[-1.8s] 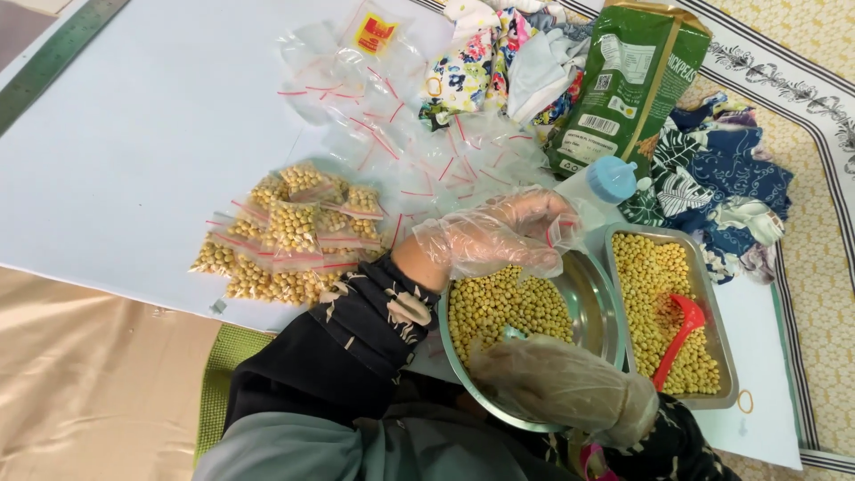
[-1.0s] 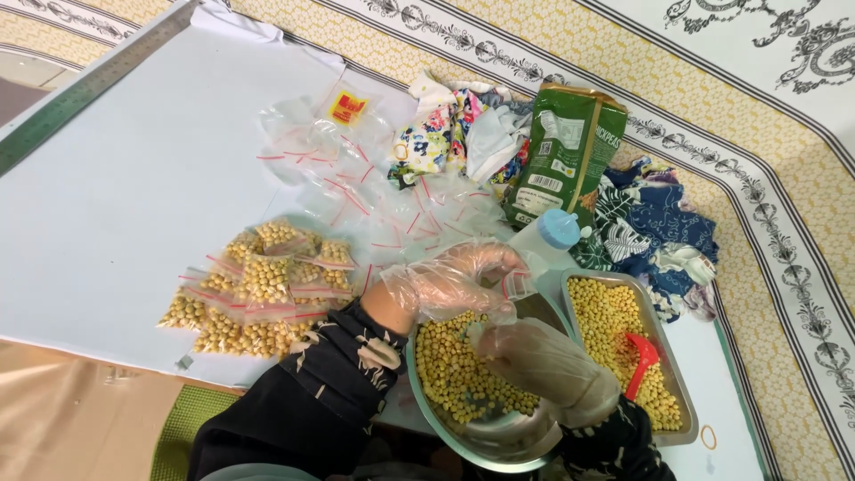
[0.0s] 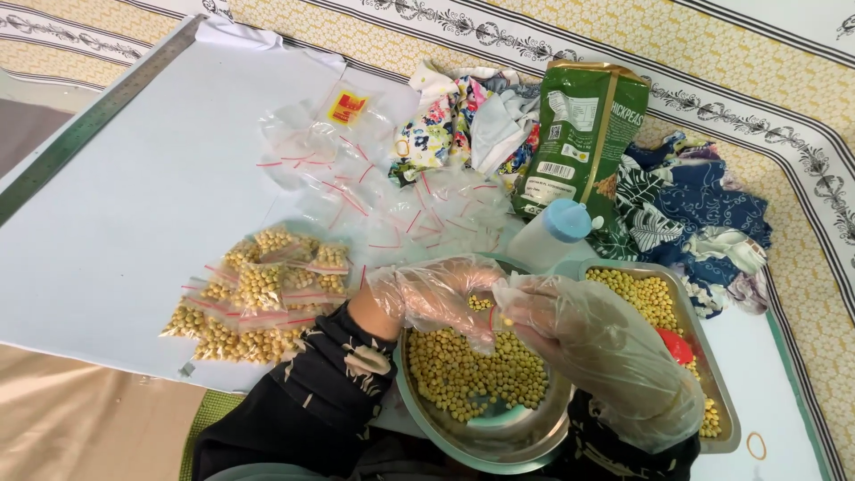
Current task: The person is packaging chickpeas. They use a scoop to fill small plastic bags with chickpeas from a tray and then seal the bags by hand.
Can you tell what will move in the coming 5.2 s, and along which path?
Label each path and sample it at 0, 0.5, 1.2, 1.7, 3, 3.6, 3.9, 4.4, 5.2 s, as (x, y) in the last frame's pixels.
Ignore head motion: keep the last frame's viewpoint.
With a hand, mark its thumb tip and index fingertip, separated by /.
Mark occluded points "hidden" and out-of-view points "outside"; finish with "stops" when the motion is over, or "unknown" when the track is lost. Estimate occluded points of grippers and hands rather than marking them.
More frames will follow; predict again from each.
small clear zip bag with red seal: (486, 313) (486, 311) (487, 267) (487, 271) (483, 313) (492, 280) (487, 276) (483, 274) (480, 306)
left hand: (484, 336)/(499, 313) (482, 332)/(508, 309) (479, 292)/(495, 259) (480, 297)/(499, 265) (477, 340)/(506, 317) (482, 303)/(505, 273) (481, 301)/(505, 272) (480, 300)/(502, 274) (475, 326)/(494, 309)
right hand: (517, 333)/(505, 304) (532, 330)/(523, 306) (491, 360)/(477, 340) (467, 374)/(454, 364) (518, 333)/(511, 317) (518, 360)/(512, 342) (492, 384)/(475, 349) (470, 369)/(463, 367) (515, 321)/(503, 302)

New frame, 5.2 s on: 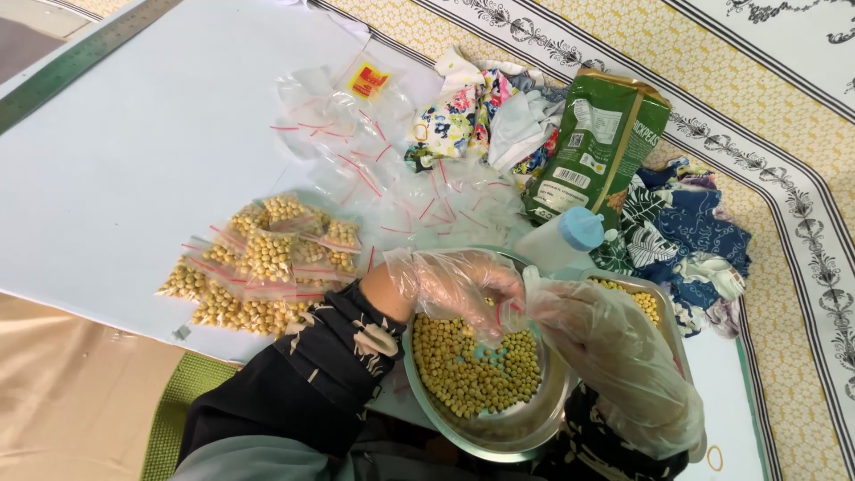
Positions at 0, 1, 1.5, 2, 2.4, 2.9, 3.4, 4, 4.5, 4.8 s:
small clear zip bag with red seal: (500, 313) (447, 356) (447, 363) (500, 313) (519, 304) (520, 302) (521, 302) (525, 300) (522, 292) (518, 300)
left hand: (487, 331)/(508, 318) (506, 304)/(514, 295) (509, 293)/(515, 281) (515, 288)/(528, 275) (528, 323)/(530, 276) (533, 313)/(533, 270) (528, 312)/(529, 283) (525, 312)/(534, 278) (513, 320)/(533, 288) (505, 332)/(528, 303)
right hand: (540, 334)/(533, 313) (519, 362)/(516, 350) (450, 377)/(456, 354) (526, 322)/(532, 318) (540, 296)/(541, 301) (538, 291)/(539, 312) (542, 298)/(544, 314) (551, 301)/(539, 309) (458, 410)/(441, 356) (460, 401)/(437, 387)

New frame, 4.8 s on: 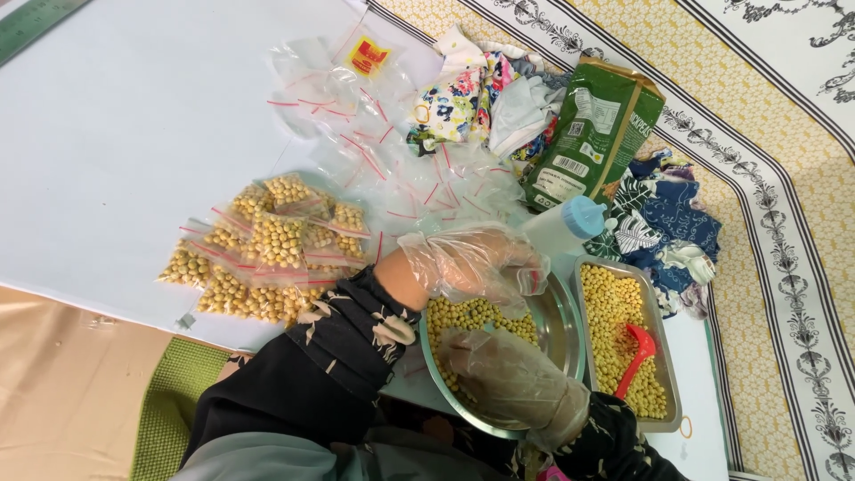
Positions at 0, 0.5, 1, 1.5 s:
small clear zip bag with red seal: (528, 279) (521, 291) (517, 304) (520, 298)
left hand: (510, 310)/(531, 281) (506, 315)/(524, 296) (507, 330)/(532, 305) (499, 318)/(521, 304)
right hand: (463, 378)/(441, 365) (539, 364)/(535, 360) (531, 313)/(535, 289) (524, 371)/(523, 350)

